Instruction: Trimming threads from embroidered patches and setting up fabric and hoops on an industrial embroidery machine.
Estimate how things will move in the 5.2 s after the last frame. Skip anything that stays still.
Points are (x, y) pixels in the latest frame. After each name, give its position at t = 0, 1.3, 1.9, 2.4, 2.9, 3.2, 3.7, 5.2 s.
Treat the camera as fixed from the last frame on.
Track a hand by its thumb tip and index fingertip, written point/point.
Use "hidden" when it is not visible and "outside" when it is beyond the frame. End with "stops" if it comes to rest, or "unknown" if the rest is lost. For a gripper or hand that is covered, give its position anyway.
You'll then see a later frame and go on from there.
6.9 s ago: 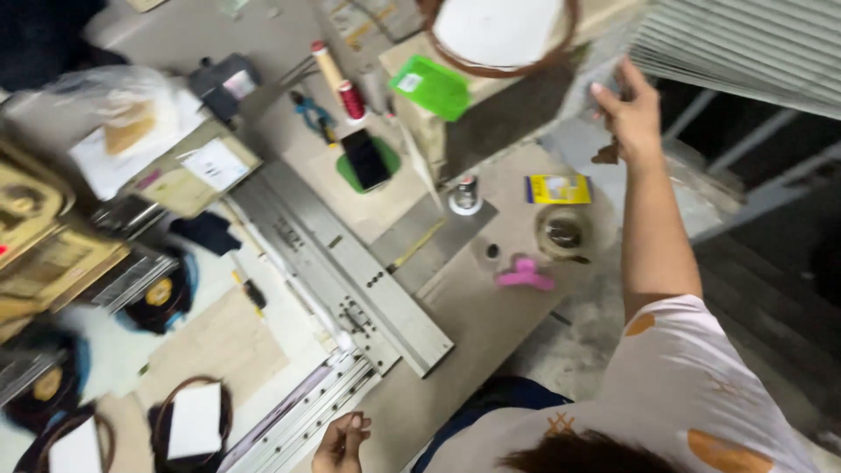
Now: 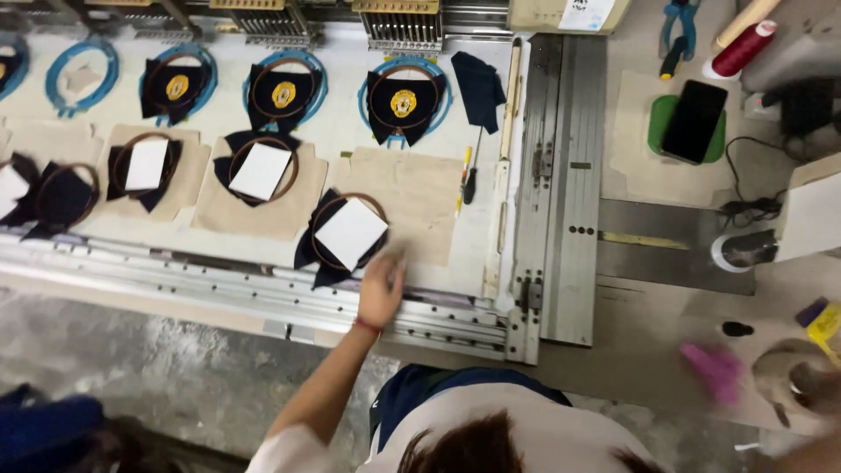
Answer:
hooped navy fabric with gold badge: (402, 101) (402, 101) (409, 122) (421, 143) (413, 227) (417, 231) (421, 236) (431, 223)
hooped navy fabric with gold badge: (284, 93) (284, 93) (284, 93) (284, 93) (284, 93) (284, 93) (285, 98) (443, 242)
black thread snips: hidden (480, 253) hidden hidden (446, 247) (448, 248) (459, 239) (478, 238)
left hand: (403, 265)/(402, 252) (415, 89)/(415, 86) (424, 156)/(424, 140) (401, 109)/(403, 108) (312, 93)/(310, 89) (286, 67)/(292, 62) (296, 140)/(293, 117) (314, 222)/(321, 198)
right hand: (769, 368)/(763, 301) (468, 250)/(464, 239) (430, 118)/(444, 135) (433, 146)/(453, 147) (428, 236)/(434, 245) (430, 238)/(435, 245) (440, 221)/(461, 234) (457, 236)/(464, 257)

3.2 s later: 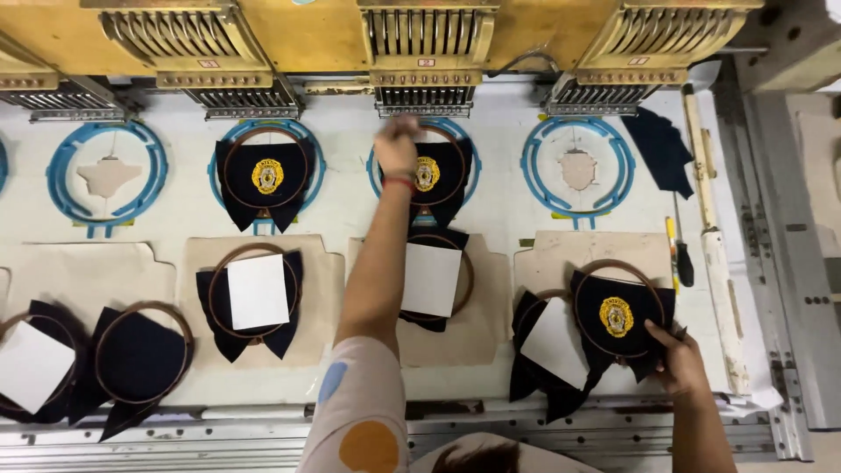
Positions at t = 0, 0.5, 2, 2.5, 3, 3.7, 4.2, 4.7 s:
hooped navy fabric with gold badge: (619, 313) (633, 320) (631, 291) stops
hooped navy fabric with gold badge: (426, 172) (419, 172) (679, 330) (634, 340) (641, 341) stops
hooped plain navy fabric: (555, 348) (555, 348) (555, 348) (555, 348) (555, 348) (550, 349) (572, 266) (567, 162)
white backing paper square: (556, 342) (556, 342) (556, 342) (556, 342) (563, 344) (566, 166) (569, 140) (569, 140)
black thread snips: (679, 334) (706, 327) (768, 337) (722, 338) (664, 249) (601, 151) (623, 247) (606, 148)
left hand: (408, 131)/(419, 125) (435, 219)/(429, 192) (511, 328)/(506, 296) (532, 364)/(569, 309) (547, 320)/(547, 305) (526, 322)/(517, 304) (549, 232)/(546, 223) (530, 141)/(526, 137)
right hand: (646, 322)/(649, 328) (680, 310)/(687, 314) (722, 331)/(755, 361) (697, 330)/(700, 314) (597, 338)/(588, 308) (576, 164)/(597, 142) (613, 256)/(594, 222) (602, 148)/(604, 131)

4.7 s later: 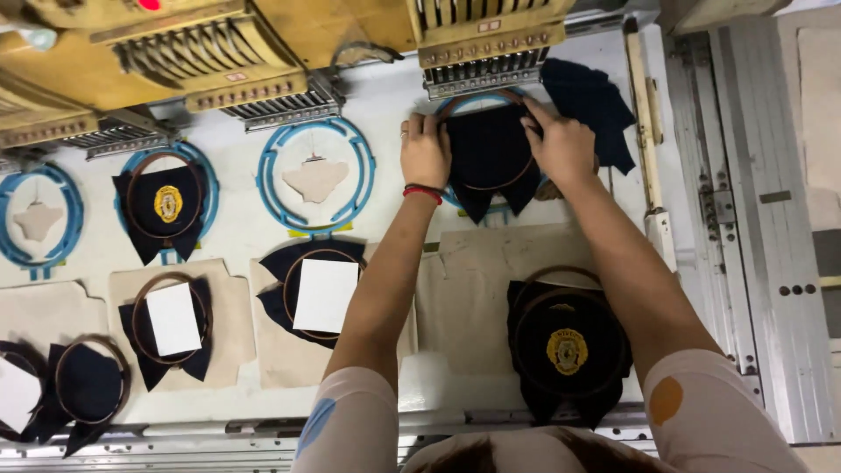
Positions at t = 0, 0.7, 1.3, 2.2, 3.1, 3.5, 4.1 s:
hooped plain navy fabric: (319, 290) (319, 290) (319, 290) (319, 290) (333, 341) (296, 275) (316, 177)
white backing paper square: (325, 296) (325, 296) (327, 304) (341, 322) (312, 177) (295, 145) (295, 145)
black thread snips: (531, 125) hidden hidden (378, 320) (349, 173) (359, 272) (358, 182)
left hand: (442, 128)/(437, 123) (438, 165)/(434, 147) (320, 279)/(302, 250) (316, 222)/(310, 195) (337, 299)/(334, 280) (271, 249)/(258, 224) (289, 167)/(284, 148)
right hand: (527, 126)/(526, 104) (533, 173)/(534, 142) (345, 337)/(343, 298) (352, 332)/(375, 314) (335, 179)/(344, 165) (336, 252)/(348, 235) (344, 193)/(361, 159)

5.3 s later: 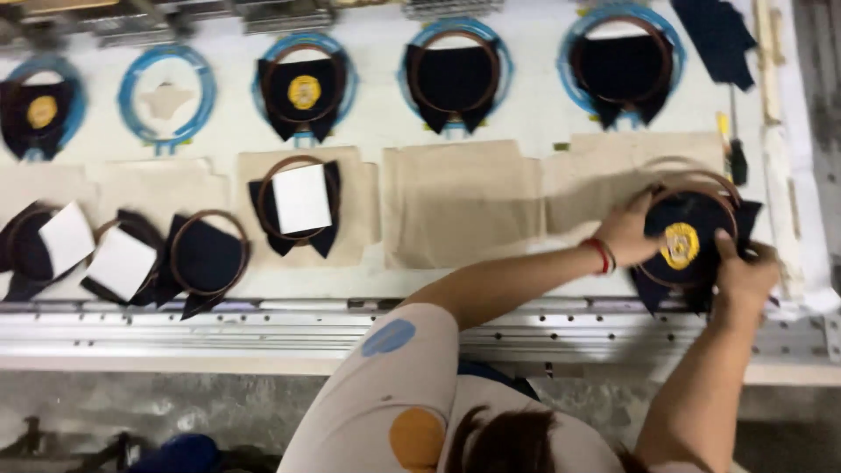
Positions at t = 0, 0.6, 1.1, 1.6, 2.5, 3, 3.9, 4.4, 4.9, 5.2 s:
hooped navy fabric with gold badge: (689, 204) (437, 193) (413, 173) stops
hooped navy fabric with gold badge: (682, 243) (423, 235) (364, 179) stops
hooped navy fabric with gold badge: (304, 91) (304, 91) (304, 91) (304, 91) (304, 77) (318, 92) (405, 244) stops
hooped plain navy fabric: (297, 201) (297, 201) (297, 201) (297, 201) (297, 201) (297, 201) (297, 201) (297, 201) (314, 205) (314, 204)
white backing paper square: (301, 198) (301, 198) (301, 198) (301, 198) (301, 198) (301, 198) (301, 198) (307, 197) (297, 76) (293, 84)
black thread snips: hidden (501, 223) (390, 241) (374, 173) (357, 63) (370, 81) (446, 187) (383, 138) (327, 93) (338, 120)
left hand: (675, 240)/(661, 192) (384, 200)/(383, 178) (346, 75)/(332, 63) (297, 24)/(299, 22) (312, 133)/(307, 112) (273, 104)/(282, 103) (288, 155)/(303, 151) (212, 222)/(212, 229) (287, 210)/(274, 207) (288, 206)/(274, 195)
right hand: (720, 229)/(739, 240) (481, 212)/(506, 220) (379, 237)/(392, 230) (356, 169)/(369, 165) (337, 54)/(350, 60) (346, 87)/(357, 87) (433, 187)/(443, 168) (315, 199)/(311, 163) (313, 98)/(312, 90) (304, 119)/(309, 105)

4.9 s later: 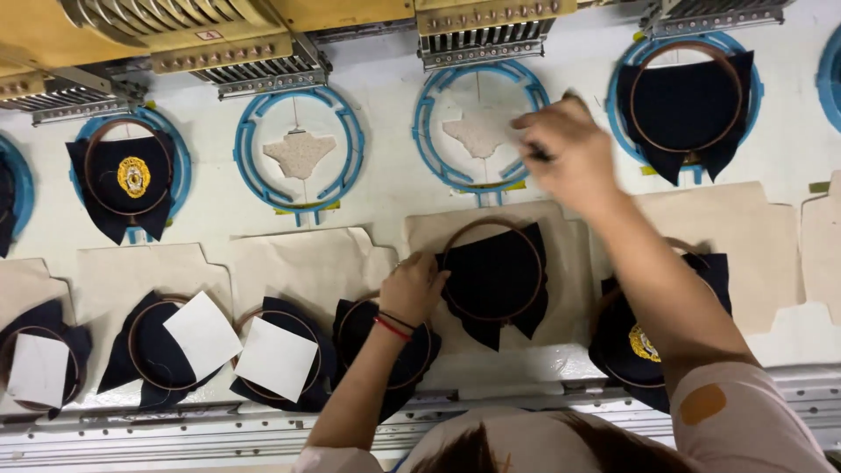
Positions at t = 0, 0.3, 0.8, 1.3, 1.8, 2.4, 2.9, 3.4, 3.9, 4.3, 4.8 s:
hooped navy fabric with gold badge: (683, 254) (683, 254) (683, 254) (683, 254) (683, 254) (683, 254) (664, 249) (649, 245) (488, 234) (476, 246) (476, 246)
hooped navy fabric with gold badge: (703, 279) (703, 279) (703, 279) (703, 279) (703, 279) (703, 279) (703, 279) (671, 277) (494, 267) (514, 261) (514, 261)
hooped navy fabric with gold badge: (648, 338) (648, 338) (648, 338) (648, 338) (648, 338) (648, 338) (648, 338) (633, 339) (460, 322) (414, 347) (404, 327)
hooped plain navy fabric: (493, 275) (494, 274) (506, 254) (508, 262) (487, 150) (476, 126) (482, 129) stops
white backing paper square: (497, 131) (479, 136) (478, 137) (484, 126) (475, 86) stops
black thread snips: (539, 151) (548, 182) (561, 230) (554, 228) (546, 117) (521, 101) (615, 101) (542, 185) (480, 256) (437, 305) (328, 251)
left hand: (449, 277)/(430, 274) (451, 273)/(428, 260) (470, 223)/(457, 197) (477, 164)/(466, 137) (443, 124)/(433, 116) (429, 113)/(427, 113) (426, 144)/(426, 124) (310, 309)/(313, 299) (161, 295)/(160, 286) (174, 177)/(138, 162) (128, 133)/(130, 135)
right hand: (512, 156)/(520, 148) (491, 178)/(500, 161) (534, 242)/(538, 211) (534, 232)/(532, 206) (526, 126)/(533, 103) (518, 121)/(515, 78) (606, 101)/(605, 68) (680, 289)/(712, 294) (509, 279)/(540, 276) (422, 295)/(435, 289) (316, 248)/(320, 238)

